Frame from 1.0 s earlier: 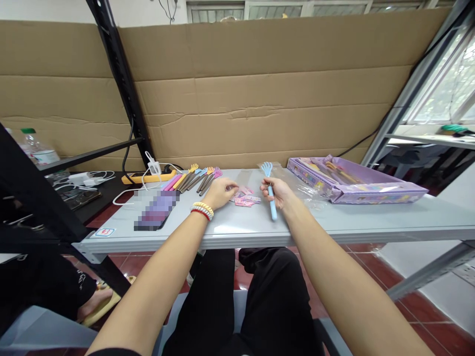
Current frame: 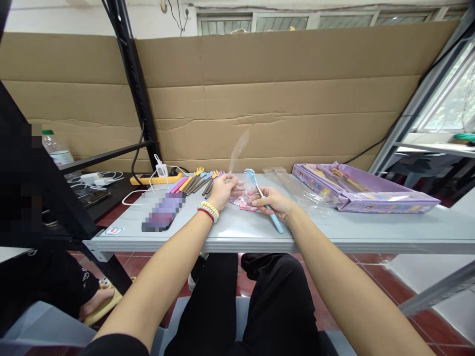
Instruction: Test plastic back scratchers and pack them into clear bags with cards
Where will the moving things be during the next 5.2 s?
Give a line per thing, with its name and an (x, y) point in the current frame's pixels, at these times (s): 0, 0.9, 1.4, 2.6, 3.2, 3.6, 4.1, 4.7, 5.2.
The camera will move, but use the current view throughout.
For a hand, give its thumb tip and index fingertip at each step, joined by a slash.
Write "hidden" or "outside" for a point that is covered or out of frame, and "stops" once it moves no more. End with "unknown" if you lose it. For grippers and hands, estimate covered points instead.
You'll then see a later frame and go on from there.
blue back scratcher: (263, 199) (257, 200) (255, 197) (234, 172) (234, 174) (232, 175) (218, 179) (236, 185) (235, 183)
clear plastic bag: (237, 158) (201, 161) (217, 155) (231, 167) (232, 172) (229, 172) (217, 178) (236, 185) (233, 179)
left hand: (243, 178)/(236, 180) (222, 167)/(220, 172) (238, 175)/(232, 174) (252, 194)/(248, 191) (253, 194)/(251, 196) (242, 182)/(239, 185) (226, 179)/(224, 178) (245, 190)/(236, 192) (245, 188)/(240, 188)
right hand: (253, 205)/(251, 197) (248, 195)/(244, 200) (247, 195)/(252, 196) (245, 204)/(252, 189) (249, 198)/(248, 185) (247, 198)/(247, 197) (259, 197)/(255, 194) (251, 203)/(254, 196) (242, 202)/(243, 204)

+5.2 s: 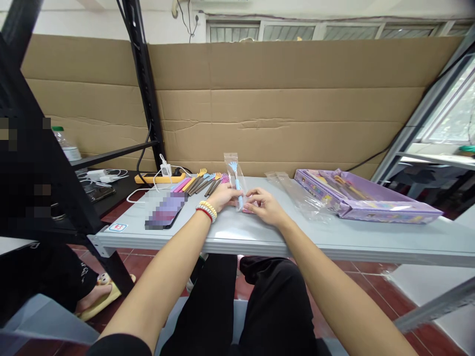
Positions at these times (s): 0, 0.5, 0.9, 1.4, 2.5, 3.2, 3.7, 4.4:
blue back scratcher: (237, 185) (240, 178) (238, 181) (241, 206) (248, 233) (249, 230) stops
clear plastic bag: (236, 181) (239, 176) (238, 179) (241, 203) (248, 231) (250, 228) stops
small pink card: hidden hidden (255, 201) (273, 184) (282, 184) (287, 182) (281, 186) (280, 188)
left hand: (247, 191)/(242, 191) (249, 199)/(246, 185) (246, 200)/(244, 187) (246, 232)/(245, 215) (236, 270)/(243, 243) stops
right hand: (244, 205)/(245, 207) (258, 197)/(259, 194) (254, 206)/(262, 208) (270, 184)/(273, 186) (277, 183)/(285, 181) (280, 180)/(283, 181) (278, 184)/(288, 182) (280, 185)/(280, 186)

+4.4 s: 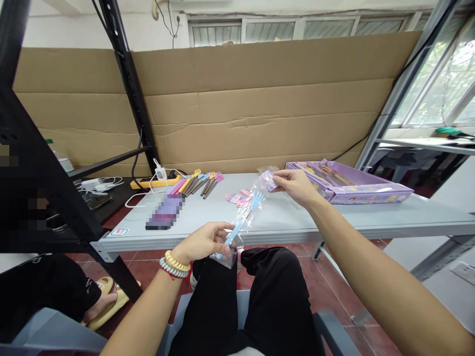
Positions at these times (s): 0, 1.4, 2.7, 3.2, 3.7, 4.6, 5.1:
blue back scratcher: (243, 221) (250, 213) (334, 165) (332, 171) (331, 177) stops
clear plastic bag: (243, 219) (252, 209) (332, 164) (330, 170) (329, 176) stops
small pink card: (269, 181) (267, 171) (318, 155) hidden hidden hidden hidden
left hand: (235, 255)/(239, 231) (250, 241)/(250, 220) (225, 212)/(223, 208) (225, 216)/(227, 212) (230, 196)/(231, 195) (216, 188)/(217, 187) (207, 189)/(204, 189)
right hand: (268, 178)/(269, 180) (291, 180)/(288, 180) (333, 173)/(347, 176) unknown

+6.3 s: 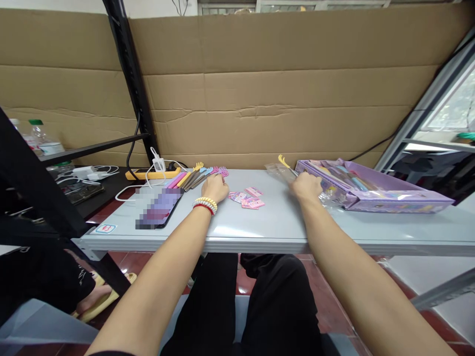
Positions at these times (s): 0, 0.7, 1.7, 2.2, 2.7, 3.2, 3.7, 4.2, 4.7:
yellow claw on telescopic metal rod: (292, 171) (290, 172) (300, 172) (288, 172) (290, 173) (293, 169) (327, 204) (342, 219) hidden
yellow handle grip: (183, 180) (183, 180) (177, 180) (231, 171) (236, 177) (254, 182) (266, 211) hidden hidden
left hand: (222, 184)/(225, 183) (224, 186)/(226, 185) (191, 177)/(186, 176) (222, 173)/(226, 172) (229, 177)/(234, 177) (251, 180)/(245, 194) (262, 209)/(250, 227) (220, 223)/(216, 223) (208, 213)/(206, 211)
right hand: (293, 187)/(296, 182) (292, 183)/(297, 181) (281, 164)/(278, 177) (279, 159)/(263, 170) (280, 170)/(268, 171) (282, 159)/(278, 160) (334, 184)/(315, 202) (395, 178)/(380, 193) unknown

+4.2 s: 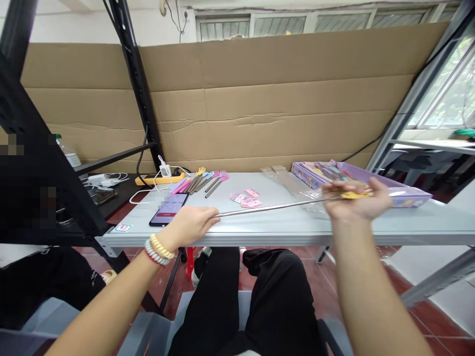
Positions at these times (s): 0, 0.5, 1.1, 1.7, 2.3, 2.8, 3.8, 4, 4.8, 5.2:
yellow claw on telescopic metal rod: (297, 204) (313, 203) (255, 168) (223, 168) (252, 176) (276, 193) (273, 201) (279, 200) (201, 160) (222, 162)
yellow handle grip: hidden hidden (242, 184) (218, 197) (236, 193) (213, 201) (157, 221) (129, 211) (199, 199) (227, 192)
clear plastic bag: hidden hidden hidden hidden hidden hidden hidden hidden (289, 181) (284, 173)
left hand: (222, 219)/(218, 220) (211, 211)/(209, 210) (246, 184)/(247, 181) (228, 175)/(228, 179) (245, 187)/(238, 199) (196, 212)/(195, 215) (190, 217)/(187, 220) (163, 211)/(162, 213) (206, 171)/(206, 181) (226, 162)/(228, 174)

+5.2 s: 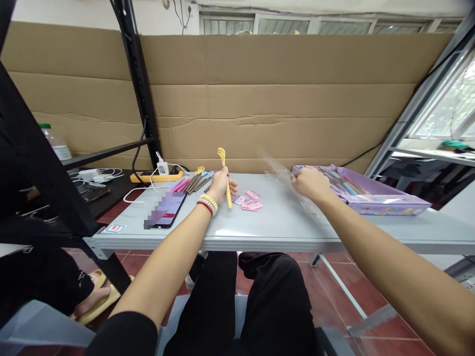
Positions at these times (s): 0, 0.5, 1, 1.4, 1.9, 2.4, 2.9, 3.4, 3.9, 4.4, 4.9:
yellow claw on telescopic metal rod: (223, 162) (206, 169) (215, 165) (224, 171) (245, 175) (250, 183) (249, 181) (254, 181) (264, 178) (266, 177) (268, 167)
yellow handle grip: (229, 194) (221, 195) (222, 198) (226, 203) hidden hidden hidden (241, 195) (245, 192) (246, 191) (246, 183)
clear plastic bag: (286, 176) (214, 168) (242, 154) (249, 166) (262, 180) (270, 174) (269, 172) (270, 176) (277, 169) (279, 171) (282, 156)
left hand: (228, 162)/(230, 175) (226, 182)/(221, 179) (230, 172)/(226, 178) (243, 187)/(230, 184) (239, 184)/(238, 195) (243, 189)/(239, 200) (243, 188)/(241, 197) (246, 191)/(241, 190) (238, 196)/(237, 199) (239, 194)/(237, 199) (239, 186)/(239, 191)
right hand: (290, 179)/(292, 183) (228, 189)/(229, 188) (243, 190)/(246, 185) (242, 194)/(245, 182) (249, 186)/(256, 178) (257, 179)/(268, 170) (255, 184)/(263, 169) (260, 171)/(266, 172) (271, 168)/(267, 170) (273, 164)/(267, 170) (256, 172)/(253, 176)

